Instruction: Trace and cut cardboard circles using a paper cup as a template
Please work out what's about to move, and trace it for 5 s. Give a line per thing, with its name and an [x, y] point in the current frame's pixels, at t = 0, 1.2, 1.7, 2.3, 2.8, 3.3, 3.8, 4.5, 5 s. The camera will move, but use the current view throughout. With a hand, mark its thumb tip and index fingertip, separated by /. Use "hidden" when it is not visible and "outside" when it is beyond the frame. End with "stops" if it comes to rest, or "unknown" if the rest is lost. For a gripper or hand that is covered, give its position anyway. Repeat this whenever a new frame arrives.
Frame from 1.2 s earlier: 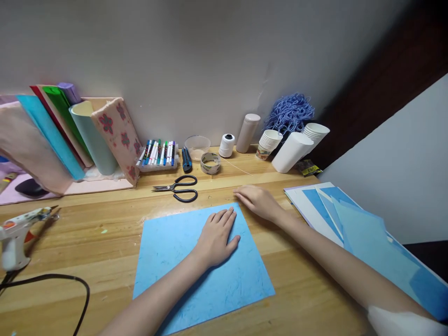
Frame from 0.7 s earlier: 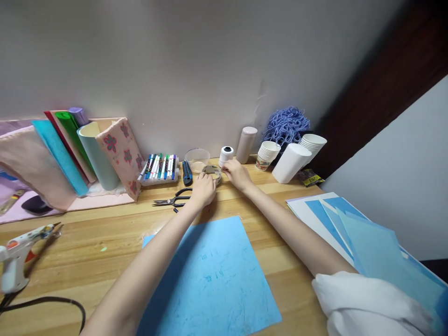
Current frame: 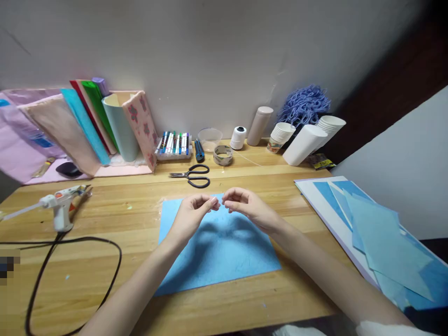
black-handled scissors: [192, 175] [192, 175] [192, 175] [189, 177] [192, 179] [175, 249] [172, 233] [203, 214] [204, 215]
small piece of clear tape: [220, 202] [206, 230] [205, 226] [184, 208] [162, 195] [161, 196] hidden hidden hidden
left hand: [220, 199]/[219, 206] [205, 223]/[205, 229] [201, 219]/[204, 224] [180, 204]/[183, 211] [152, 199]/[157, 203] [151, 199]/[159, 206] [155, 200]/[160, 209] [165, 201]/[178, 203] [164, 200]/[179, 206]
right hand: [223, 204]/[222, 201] [212, 235]/[201, 236] [208, 224]/[208, 226] [202, 178]/[198, 177] [196, 184]/[197, 183] [172, 232]/[169, 257] [164, 225]/[171, 242] [195, 232]/[209, 219] [199, 235]/[210, 215]

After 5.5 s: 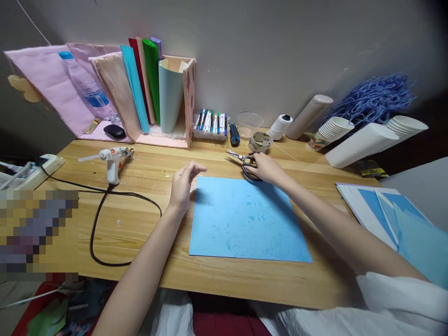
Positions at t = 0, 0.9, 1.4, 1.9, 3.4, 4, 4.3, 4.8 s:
left hand: [193, 162]/[204, 169] [194, 159]/[198, 171] [215, 188]/[209, 206] [209, 222]/[197, 238] [260, 214]/[249, 251] [332, 234]/[313, 246] [317, 248]/[315, 260] [311, 248]/[318, 259]
right hand: [245, 166]/[252, 163] [227, 190]/[229, 193] [197, 256]/[199, 260] [194, 257]/[198, 259] [256, 227]/[256, 216] [341, 247]/[341, 249] [330, 260]/[325, 260] [318, 256]/[321, 258]

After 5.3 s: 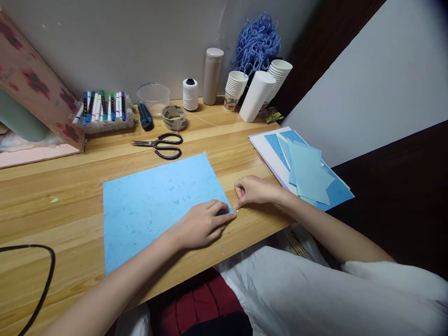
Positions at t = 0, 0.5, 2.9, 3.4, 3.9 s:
left hand: [224, 226]/[238, 218] [194, 214]/[200, 193] unknown
right hand: [236, 209]/[244, 199] [181, 184]/[173, 178] unknown

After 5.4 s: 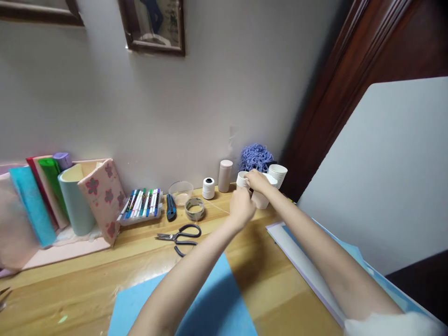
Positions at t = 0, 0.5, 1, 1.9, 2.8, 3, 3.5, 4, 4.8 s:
black-handled scissors: [180, 238] [180, 238] [180, 238] [181, 244] [186, 254] [185, 262] [191, 245] [195, 263] [182, 288]
printed paper cup: hidden hidden hidden [159, 325] [169, 333] stops
short stack of printed paper cups: [243, 181] [245, 182] [256, 182] [241, 192] stops
left hand: [255, 203]/[256, 196] [252, 179]/[245, 172] unknown
right hand: [245, 180]/[246, 181] [250, 178]/[250, 180] [258, 183]/[255, 182] [191, 250]/[189, 248] [180, 262]/[186, 249] [177, 262]/[181, 257] [181, 252]/[185, 249] [183, 270]/[180, 259] [170, 303]/[168, 296]

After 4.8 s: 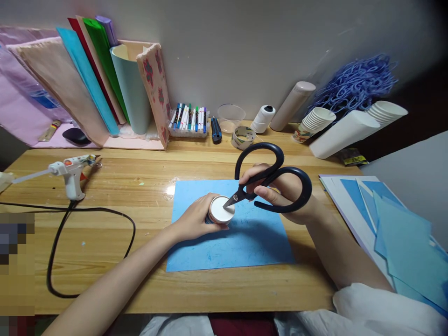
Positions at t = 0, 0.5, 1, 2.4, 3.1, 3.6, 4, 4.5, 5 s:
black-handled scissors: [262, 182] [261, 188] [244, 190] [242, 183] [245, 191] [246, 194] [243, 202] [244, 185] [251, 187]
right hand: [252, 189]/[241, 185] [249, 193]/[240, 188] [229, 201]/[228, 194] [228, 196]/[227, 188] [231, 204]/[231, 194] [230, 206]/[231, 194] [230, 213]/[223, 203] [230, 201]/[230, 190] [242, 204]/[225, 189]

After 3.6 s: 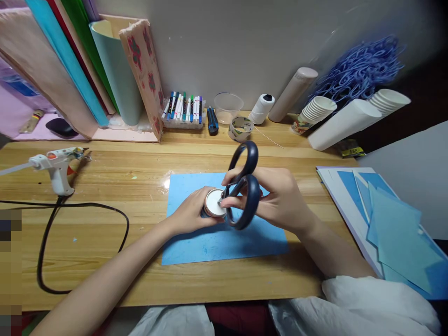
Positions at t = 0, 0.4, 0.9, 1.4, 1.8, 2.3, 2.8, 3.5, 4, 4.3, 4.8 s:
black-handled scissors: [242, 187] [238, 196] [239, 178] [247, 179] [262, 176] [250, 169] [246, 174] [245, 181] [303, 157] [313, 147] [293, 171]
printed paper cup: [215, 203] [215, 203] [216, 203] [217, 204] [213, 202] [218, 203] [217, 204] [215, 203] [211, 201] [206, 194] [229, 190]
right hand: [224, 200]/[226, 187] [225, 207]/[217, 197] [224, 195]/[225, 183] [237, 197]/[219, 181] [242, 198]/[238, 179] [236, 182]/[239, 166] [228, 186]/[237, 175] [224, 197]/[235, 185] [265, 165]/[273, 152] [300, 144]/[297, 139] [303, 161]/[300, 170]

